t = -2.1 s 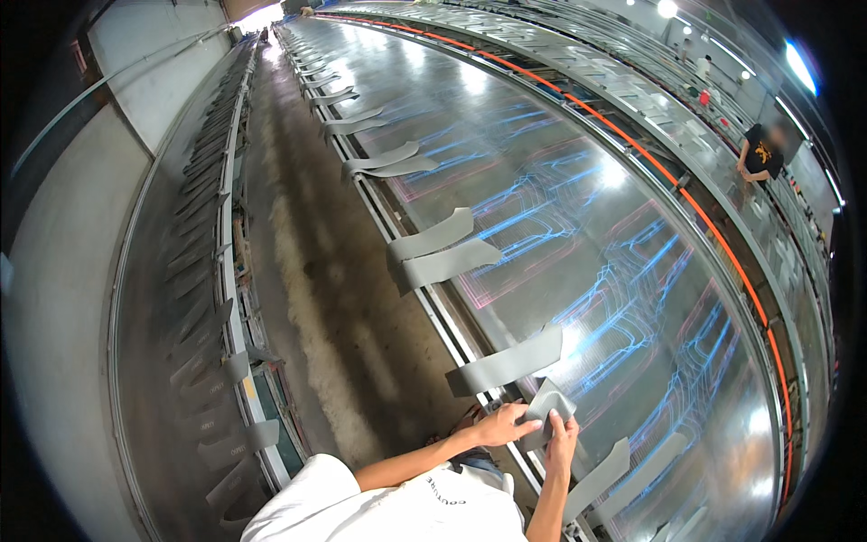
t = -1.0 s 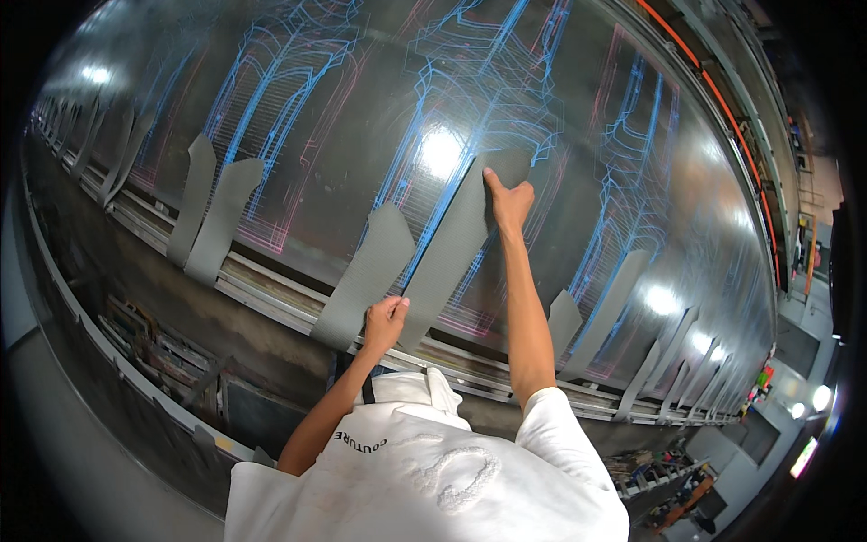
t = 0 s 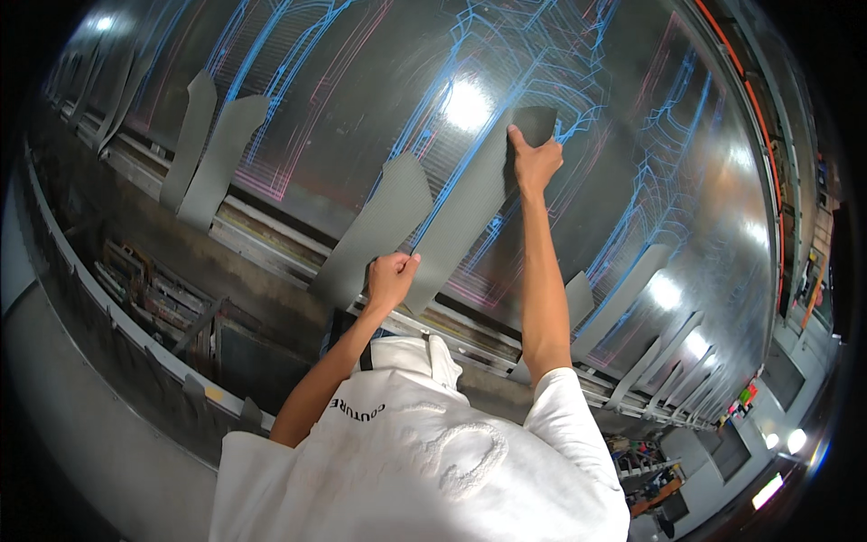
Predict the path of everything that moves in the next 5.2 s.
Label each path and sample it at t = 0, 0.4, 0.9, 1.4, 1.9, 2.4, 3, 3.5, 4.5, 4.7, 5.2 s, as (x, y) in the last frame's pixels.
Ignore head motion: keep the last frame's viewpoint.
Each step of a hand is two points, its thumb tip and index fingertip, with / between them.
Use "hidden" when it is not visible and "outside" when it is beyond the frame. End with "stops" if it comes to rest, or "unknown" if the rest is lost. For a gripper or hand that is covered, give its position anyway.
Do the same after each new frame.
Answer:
gray fabric strip: (467, 210) (466, 210) (468, 210) (467, 212) (467, 214) (468, 210) (481, 194) (489, 191) stops
gray fabric strip: (222, 160) (222, 160) (222, 160) (222, 160) (222, 160) (222, 160) (222, 160) (222, 160) (176, 197) (198, 199) (250, 104)
left hand: (417, 259)/(407, 270) (417, 258)/(409, 264) (419, 256)/(409, 263) (420, 258)/(410, 263) (420, 258)/(410, 262) (420, 259)/(402, 270) (415, 265)/(400, 275) (342, 271)/(332, 285) (166, 233)/(175, 209) (186, 240)/(201, 231) (230, 161)/(231, 171)
right hand: (510, 129)/(530, 137) (511, 126)/(530, 132) (512, 126)/(529, 130) (512, 126)/(528, 130) (512, 125)/(527, 131) (509, 125)/(546, 102) (421, 268)/(424, 235) (392, 289)/(404, 251) (185, 196)/(202, 180) (238, 140)/(247, 136) (306, 19)/(321, 25)

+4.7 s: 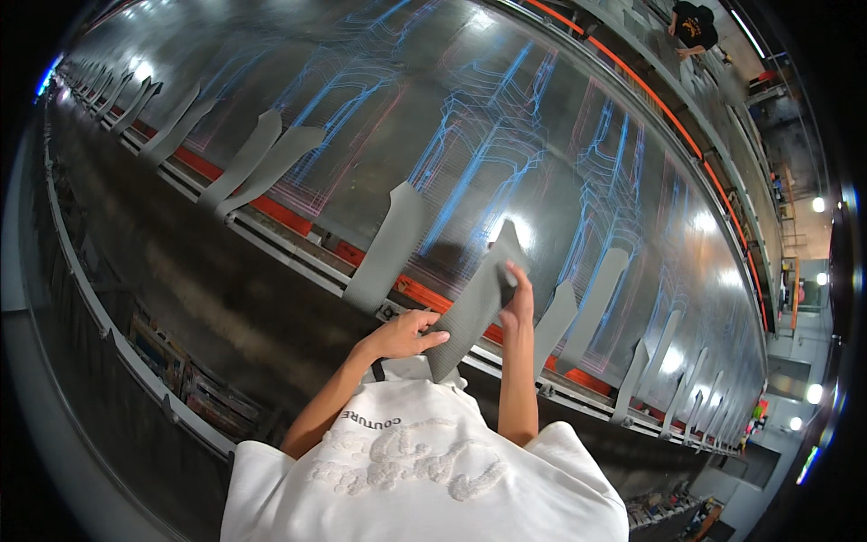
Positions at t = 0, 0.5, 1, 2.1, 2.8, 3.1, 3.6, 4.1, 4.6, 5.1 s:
gray fabric strip: (474, 301) (462, 233) (461, 230) (458, 234) (458, 240) (458, 240) (457, 249) (461, 234) (470, 213) (469, 217)
left hand: (444, 335)/(448, 329) (428, 274)/(422, 283) stops
right hand: (508, 262)/(500, 259) (499, 173)/(504, 181) (493, 176)/(500, 183) (490, 176)/(501, 182) (491, 176)/(501, 180) (491, 176)/(501, 179) (491, 176)/(500, 180) (483, 180)/(499, 160) (423, 297)/(430, 266) (390, 291)/(398, 262)

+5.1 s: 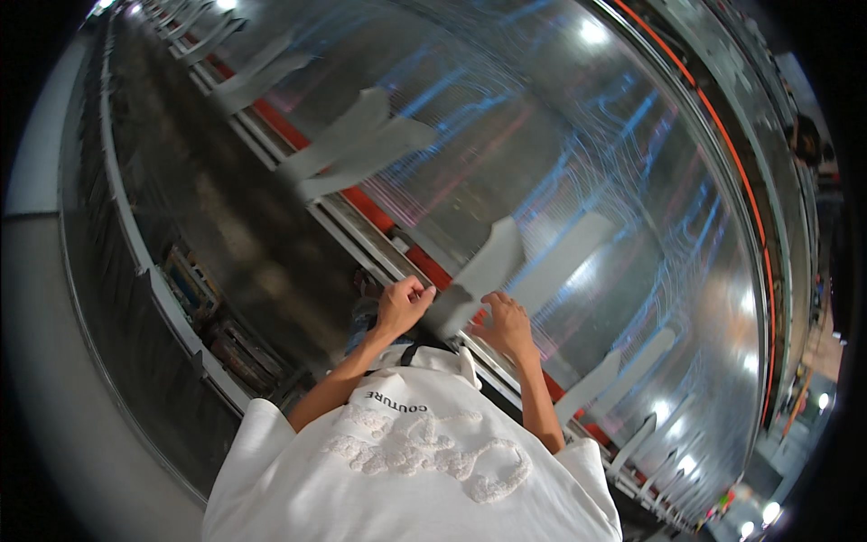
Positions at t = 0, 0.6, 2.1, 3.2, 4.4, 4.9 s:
gray fabric strip: (366, 156) (378, 163) (416, 136) (413, 143) (412, 150) (409, 142)
left hand: (434, 289)/(420, 297) (291, 238)/(288, 246) (369, 170)/(363, 176) (367, 173)/(360, 182) stops
right hand: (470, 327)/(484, 299) (363, 168)/(364, 177) (465, 100)/(476, 112) (464, 103)/(477, 114) (467, 105)/(479, 112) (466, 94)/(499, 91)

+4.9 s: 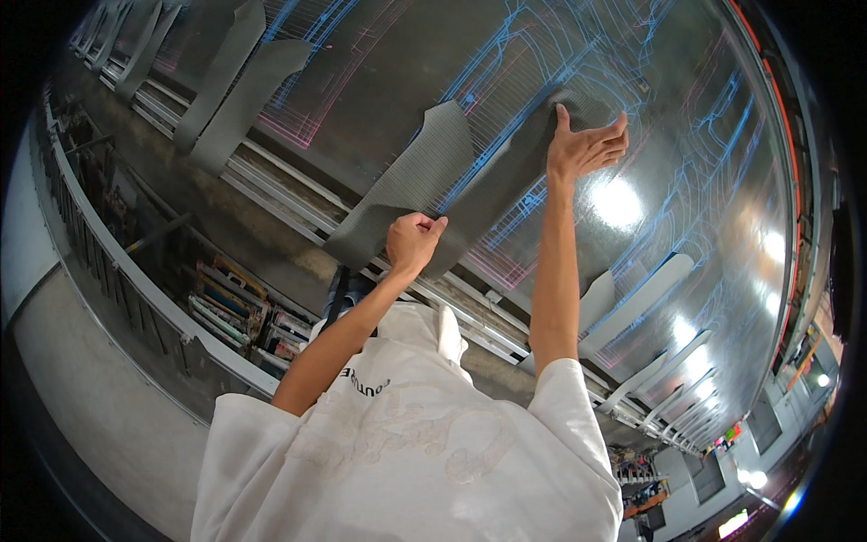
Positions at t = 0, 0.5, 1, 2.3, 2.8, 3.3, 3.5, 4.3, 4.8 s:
gray fabric strip: (499, 183) (519, 162) (517, 169) stops
gray fabric strip: (248, 106) (248, 106) (248, 106) (203, 141) (251, 70) (279, 45) (282, 41) (273, 41) (272, 47)
left hand: (446, 220)/(433, 230) (444, 231)/(427, 235) (379, 224)/(365, 230) (182, 180)/(204, 163) (228, 124)/(233, 129) (257, 107)/(257, 115) (257, 106)/(257, 115) stops
right hand: (569, 106)/(617, 114) (477, 195)/(490, 160) (439, 250)/(442, 216) (232, 123)/(242, 110) outside outside outside outside outside

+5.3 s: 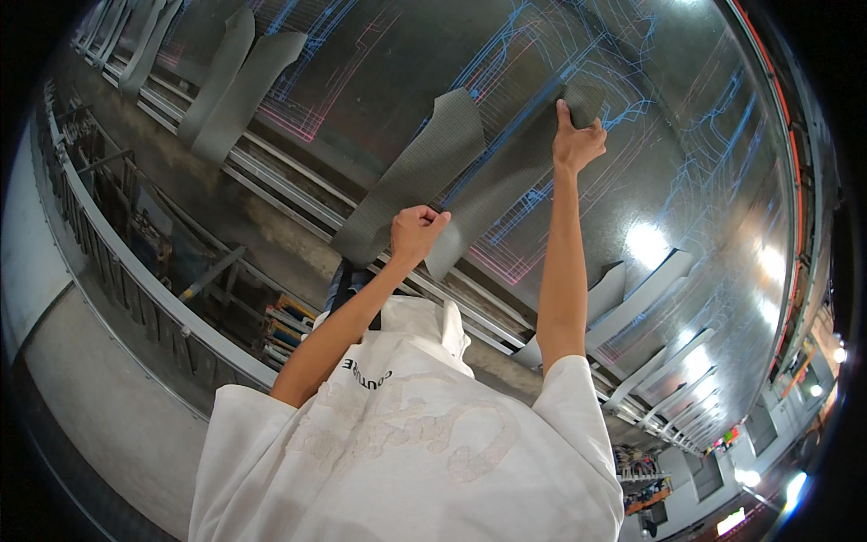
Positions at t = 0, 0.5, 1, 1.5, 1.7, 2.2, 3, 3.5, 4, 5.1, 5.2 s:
gray fabric strip: (500, 184) (500, 186) (498, 187) (498, 190) (492, 185) (520, 158) (525, 167) stops
gray fabric strip: (247, 98) (247, 98) (247, 98) (247, 98) (247, 98) (247, 98) (250, 95) (166, 120) (266, 39) (285, 43) (285, 43)
left hand: (449, 214)/(437, 224) (450, 215)/(438, 223) (450, 215)/(436, 222) (446, 219)/(426, 225) (446, 235)/(429, 233) (425, 243)/(404, 241) (195, 197)/(202, 201) (181, 147)/(202, 137) (246, 105)/(249, 111) (261, 98)/(261, 106) (262, 98)/(262, 106)
right hand: (558, 103)/(584, 120) (559, 102)/(576, 123) (563, 103)/(612, 111) (550, 102)/(581, 81) (531, 119)/(555, 92) (450, 243)/(461, 206) (267, 101)/(273, 111) (215, 98)/(225, 78) outside outside outside

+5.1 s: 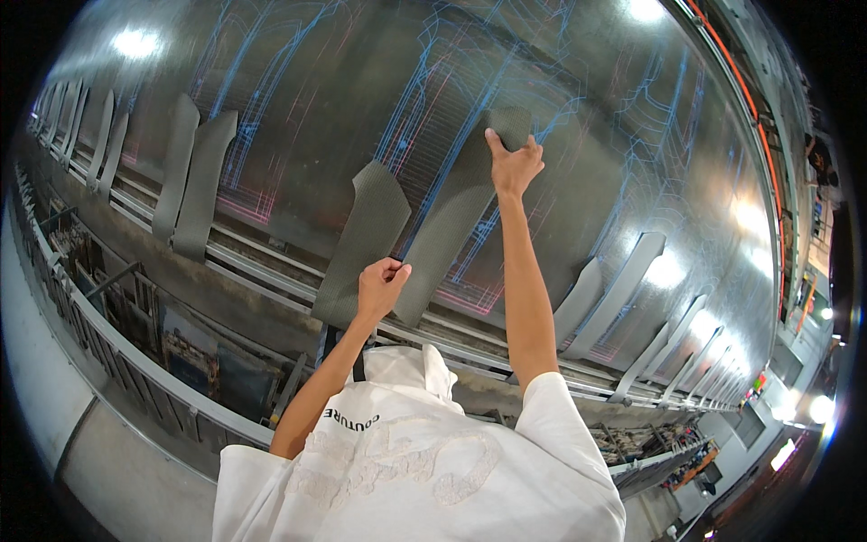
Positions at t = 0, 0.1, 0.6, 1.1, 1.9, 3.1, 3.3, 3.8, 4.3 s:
gray fabric strip: (451, 224) (451, 224) (448, 232) (448, 230) (447, 222) (466, 207) stops
gray fabric strip: (203, 183) (203, 183) (203, 183) (203, 183) (203, 183) (203, 183) (218, 180) (149, 204) (142, 160)
left hand: (407, 267)/(400, 271) (407, 267)/(400, 271) (409, 265)/(402, 271) (412, 264)/(403, 271) (412, 262)/(404, 269) (239, 279)/(243, 285) (198, 280)/(204, 285) (154, 251)/(159, 206) (167, 242)/(180, 230)
right hand: (486, 133)/(525, 139) (487, 132)/(520, 139) (487, 132)/(523, 135) (488, 131)/(525, 135) (493, 139)/(507, 112) (241, 227)/(257, 228) (233, 204)/(252, 204) (190, 197)/(199, 205) (197, 116)/(214, 112)

